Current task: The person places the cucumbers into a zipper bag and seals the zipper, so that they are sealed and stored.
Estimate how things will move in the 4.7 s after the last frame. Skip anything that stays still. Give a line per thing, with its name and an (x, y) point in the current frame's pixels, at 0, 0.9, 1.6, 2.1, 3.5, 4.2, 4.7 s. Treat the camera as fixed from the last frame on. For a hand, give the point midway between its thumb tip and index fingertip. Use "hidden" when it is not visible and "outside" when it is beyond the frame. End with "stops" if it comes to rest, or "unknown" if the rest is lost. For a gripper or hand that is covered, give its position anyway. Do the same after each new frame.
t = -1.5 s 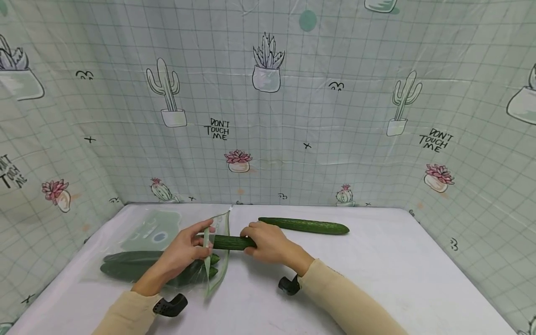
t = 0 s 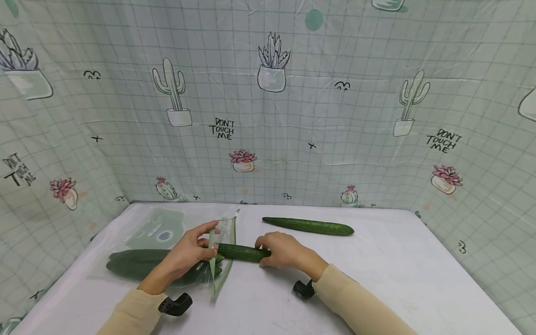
green cucumber: (228, 251) (206, 246) (186, 245) (189, 247) (175, 246) stops
right hand: (260, 255) (240, 249) (223, 248) (232, 251) (225, 250) (262, 239) (294, 227)

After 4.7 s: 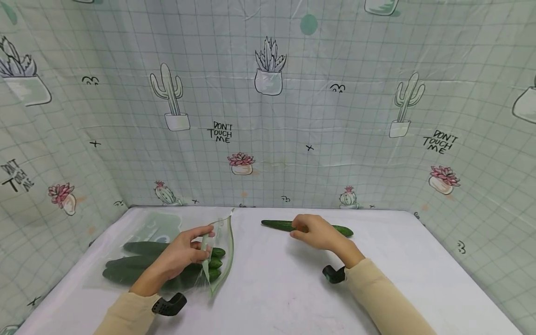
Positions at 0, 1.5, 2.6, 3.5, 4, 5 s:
green cucumber: (307, 227) (302, 229) (284, 227) (240, 240) (222, 239) (223, 245)
right hand: (293, 230) (318, 230) (305, 229) (266, 240) (244, 238) (256, 246)

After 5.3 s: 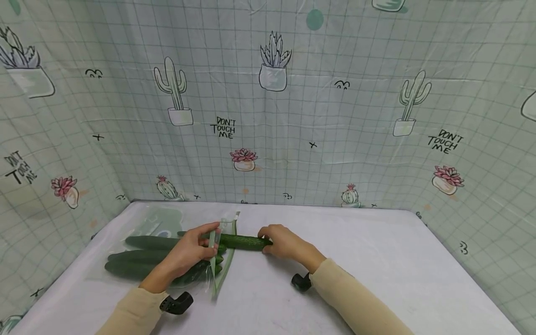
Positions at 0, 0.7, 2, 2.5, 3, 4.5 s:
green cucumber: (226, 241) (226, 240) (201, 233) (192, 233) (192, 234) (181, 233)
right hand: (262, 243) (263, 240) (238, 230) (230, 233) (236, 238) (224, 236)

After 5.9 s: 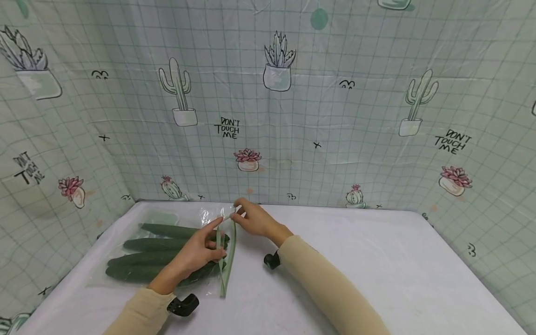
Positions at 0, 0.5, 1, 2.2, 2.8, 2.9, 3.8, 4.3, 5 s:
left hand: (227, 232) (224, 231) (219, 216) (234, 207) (235, 208) (235, 208) (232, 205) stops
right hand: (234, 210) (232, 208) (233, 210) (236, 213) (236, 214) (236, 214) (236, 235) (235, 247) (232, 260)

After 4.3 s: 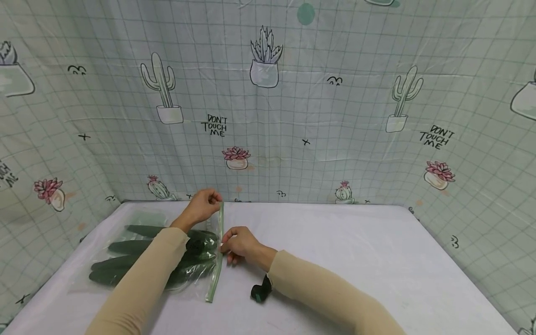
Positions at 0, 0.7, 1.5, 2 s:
right hand: (224, 246) (222, 259) (216, 286) (215, 291)

